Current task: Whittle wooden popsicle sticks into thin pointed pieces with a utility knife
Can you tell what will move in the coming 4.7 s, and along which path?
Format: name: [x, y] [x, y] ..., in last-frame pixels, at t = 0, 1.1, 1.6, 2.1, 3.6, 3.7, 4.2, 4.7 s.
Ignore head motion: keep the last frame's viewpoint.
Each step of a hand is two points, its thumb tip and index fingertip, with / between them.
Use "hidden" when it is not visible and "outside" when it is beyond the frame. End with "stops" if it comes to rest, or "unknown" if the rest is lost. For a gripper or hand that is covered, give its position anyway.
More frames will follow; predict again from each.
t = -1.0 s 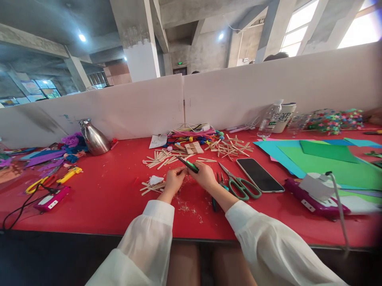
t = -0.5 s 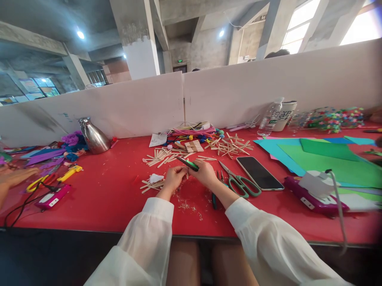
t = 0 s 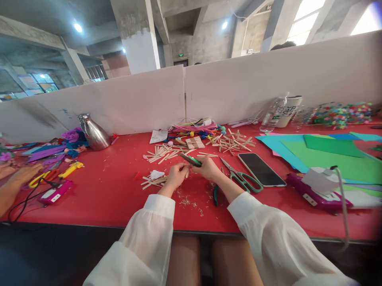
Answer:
green and black utility knife: [192, 160] hidden [194, 153] [192, 155] [206, 166] [205, 166] [206, 169] [207, 170]
left hand: [190, 166]/[188, 175] [189, 166]/[189, 172] [188, 163]/[189, 166] [190, 165]/[190, 167] [183, 159]/[184, 165] stops

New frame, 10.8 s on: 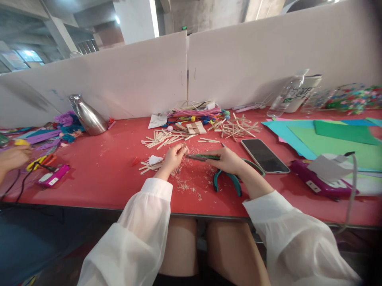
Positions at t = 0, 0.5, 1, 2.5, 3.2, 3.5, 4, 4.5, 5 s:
green and black utility knife: [207, 157] [208, 154] [209, 154] [201, 157] [201, 155] [201, 157] [198, 160] [199, 154] [200, 154]
wooden popsicle stick: [186, 149] [186, 151] [184, 152] [183, 151] [179, 146] [181, 147] [178, 145] [180, 141] [183, 138]
left hand: [186, 148]/[188, 154] [186, 148]/[188, 152] [184, 147]/[184, 153] [181, 146]/[180, 150] [181, 143]/[180, 147] [179, 140]/[179, 146] [177, 140]/[178, 146] [185, 143]/[186, 139] [183, 144]/[184, 151]
right hand: [208, 160]/[200, 155] [209, 159]/[201, 153] [210, 158]/[201, 151] [203, 157]/[193, 153] [200, 157]/[195, 150] [202, 157]/[193, 150] [197, 163]/[188, 152] [200, 154]/[194, 145] [199, 156]/[194, 148]

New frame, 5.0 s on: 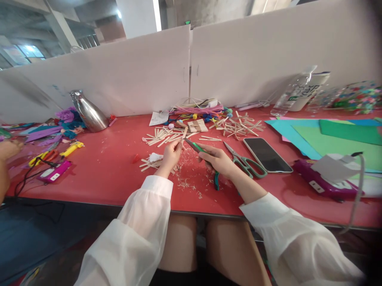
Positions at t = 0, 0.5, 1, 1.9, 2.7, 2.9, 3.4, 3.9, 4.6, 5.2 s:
green and black utility knife: [201, 152] [201, 152] [202, 152] [201, 154] [200, 154] [203, 152] [205, 147] [209, 149] [208, 152] [206, 152]
wooden popsicle stick: [184, 136] [185, 137] [184, 139] [185, 139] [184, 138] [185, 138] [185, 139] [186, 145] [187, 150] [187, 149]
left hand: [184, 142]/[185, 149] [183, 144]/[186, 149] [183, 144]/[184, 150] [183, 145]/[186, 149] [184, 144]/[187, 149] [186, 143]/[188, 147] [190, 142]/[190, 142] [192, 137]/[192, 142] [189, 142]/[189, 145] [187, 140]/[187, 145]
right hand: [200, 154]/[194, 146] [199, 154]/[194, 148] [201, 153]/[197, 153] [199, 154]/[199, 160] [200, 154]/[198, 160] [203, 154]/[199, 152] [206, 149]/[203, 151] [209, 150]/[204, 150] [206, 152]/[203, 155] [205, 153]/[200, 150]

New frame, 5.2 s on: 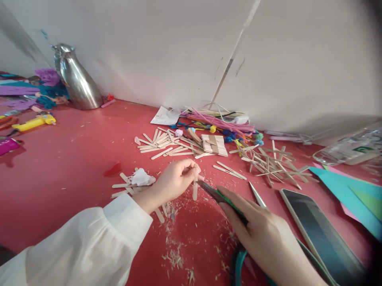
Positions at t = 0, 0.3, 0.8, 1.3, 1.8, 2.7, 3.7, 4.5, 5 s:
green and black utility knife: [227, 203] [221, 201] [218, 204] [227, 211] [226, 216] hidden [232, 216] [227, 219] [228, 216]
left hand: [201, 169]/[198, 177] [201, 171]/[199, 179] [203, 174]/[203, 182] [201, 170]/[201, 177] [201, 170]/[199, 179] [203, 171]/[203, 179] [200, 170]/[195, 183] stops
right hand: [227, 204]/[216, 191] [232, 210]/[215, 189] [236, 217]/[218, 192] [222, 212]/[210, 190] [226, 216]/[208, 186] [231, 224]/[208, 193] [229, 214]/[214, 186] [229, 215]/[211, 188] [222, 213]/[209, 187]

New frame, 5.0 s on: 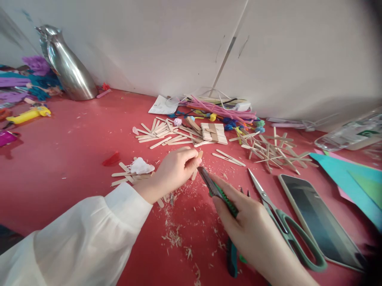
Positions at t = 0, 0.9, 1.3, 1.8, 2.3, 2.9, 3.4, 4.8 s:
green and black utility knife: [225, 199] [223, 203] [221, 205] [224, 199] [219, 203] [202, 175] [223, 206] [223, 204]

